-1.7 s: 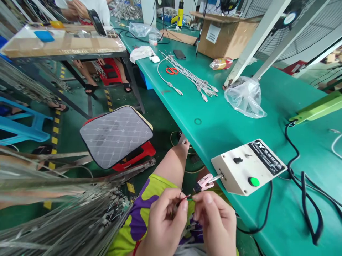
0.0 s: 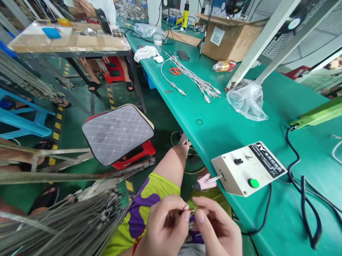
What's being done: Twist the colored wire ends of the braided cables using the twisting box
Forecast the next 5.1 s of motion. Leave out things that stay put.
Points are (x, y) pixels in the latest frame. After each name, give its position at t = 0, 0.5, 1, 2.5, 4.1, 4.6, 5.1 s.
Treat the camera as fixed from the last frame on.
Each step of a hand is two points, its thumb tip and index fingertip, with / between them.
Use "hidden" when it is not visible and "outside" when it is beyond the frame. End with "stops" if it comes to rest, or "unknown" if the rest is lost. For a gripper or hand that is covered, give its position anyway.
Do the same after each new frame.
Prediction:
grey braided cable with colored wire ends: (183, 212) (187, 217) (181, 210) (187, 214) (179, 196) (179, 197) (186, 214)
left hand: (184, 208)/(186, 210) (191, 219)/(195, 221) (187, 204)/(187, 212) (187, 212)/(190, 215) (184, 191)/(185, 195) (185, 192)/(185, 199) (186, 211)/(192, 215)

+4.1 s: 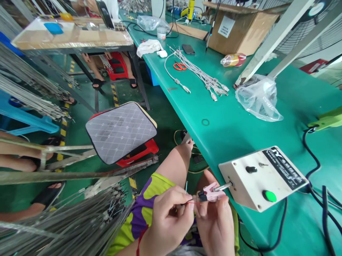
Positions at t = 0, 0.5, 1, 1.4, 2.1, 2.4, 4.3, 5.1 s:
grey braided cable with colored wire ends: (183, 205) (183, 207) (191, 228) (191, 225) (186, 214) (186, 204) (190, 226) (192, 224)
left hand: (188, 199)/(190, 205) (189, 201)/(189, 210) (190, 224)/(198, 231) (190, 222)/(201, 229) (185, 209)/(192, 213) (189, 202)/(192, 205) (190, 223)/(196, 230) (197, 229)/(198, 238)

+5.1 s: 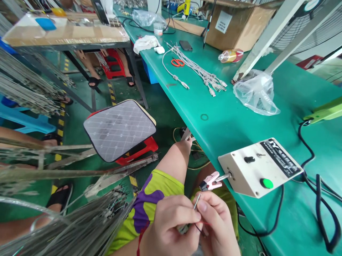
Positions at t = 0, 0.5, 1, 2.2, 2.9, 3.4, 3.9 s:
grey braided cable with colored wire ends: (193, 212) (191, 209) (191, 209) (185, 188) (185, 190) (188, 206) (189, 195)
left hand: (198, 215)/(200, 223) (196, 210)/(196, 218) (196, 211)/(195, 217) (190, 189)/(188, 193) (187, 191)/(189, 195) (194, 211)/(193, 213) (192, 196)/(192, 198)
right hand: (200, 199)/(193, 206) (197, 201)/(192, 201) (197, 199)/(193, 203) (222, 176)/(208, 171) unknown

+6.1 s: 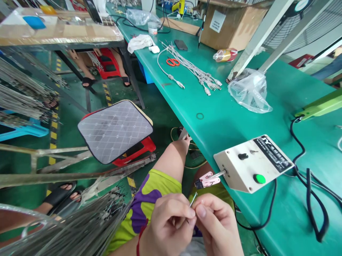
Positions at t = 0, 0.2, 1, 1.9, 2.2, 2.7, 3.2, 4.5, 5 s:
grey braided cable with colored wire ends: (189, 209) (189, 208) (180, 191) (182, 191) (181, 192) (181, 193) (187, 204) (181, 197) (165, 219)
left hand: (195, 213)/(194, 220) (194, 214)/(193, 217) (185, 188)/(184, 191) (187, 189)/(187, 192) (187, 188)/(187, 192) (185, 189)/(185, 193) (190, 207)/(191, 213) (181, 195)/(180, 197) (167, 160)/(179, 164)
right hand: (195, 209)/(191, 213) (194, 206)/(192, 213) (218, 178)/(203, 171) unknown

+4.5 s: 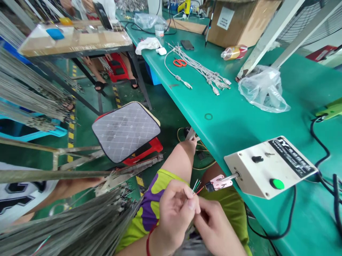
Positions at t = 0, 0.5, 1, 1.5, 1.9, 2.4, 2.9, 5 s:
grey braided cable with colored wire ends: (191, 198) (176, 219) hidden hidden hidden hidden hidden hidden
grey braided cable with colored wire ends: hidden hidden hidden (190, 201) (202, 217) (205, 225) (198, 210) (196, 213)
left hand: (192, 196)/(191, 198) (177, 160)/(189, 165) unknown
right hand: (191, 212)/(192, 224) (170, 213)/(176, 238) (201, 197)/(192, 193) (210, 215)/(201, 209) (214, 207)/(208, 205) (220, 225)/(218, 216) (209, 206)/(206, 206) (207, 212)/(204, 205)

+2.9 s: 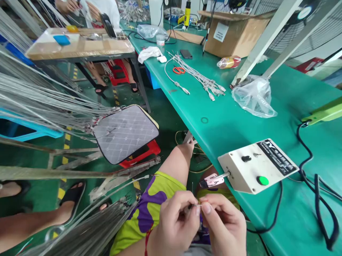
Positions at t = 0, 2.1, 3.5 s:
grey braided cable with colored wire ends: (192, 206) (190, 208) (184, 196)
left hand: (195, 207)/(197, 207) (193, 204)/(195, 207) (189, 195)/(192, 194)
right hand: (203, 202)/(200, 203) (201, 208)/(198, 201) (224, 180)/(209, 171)

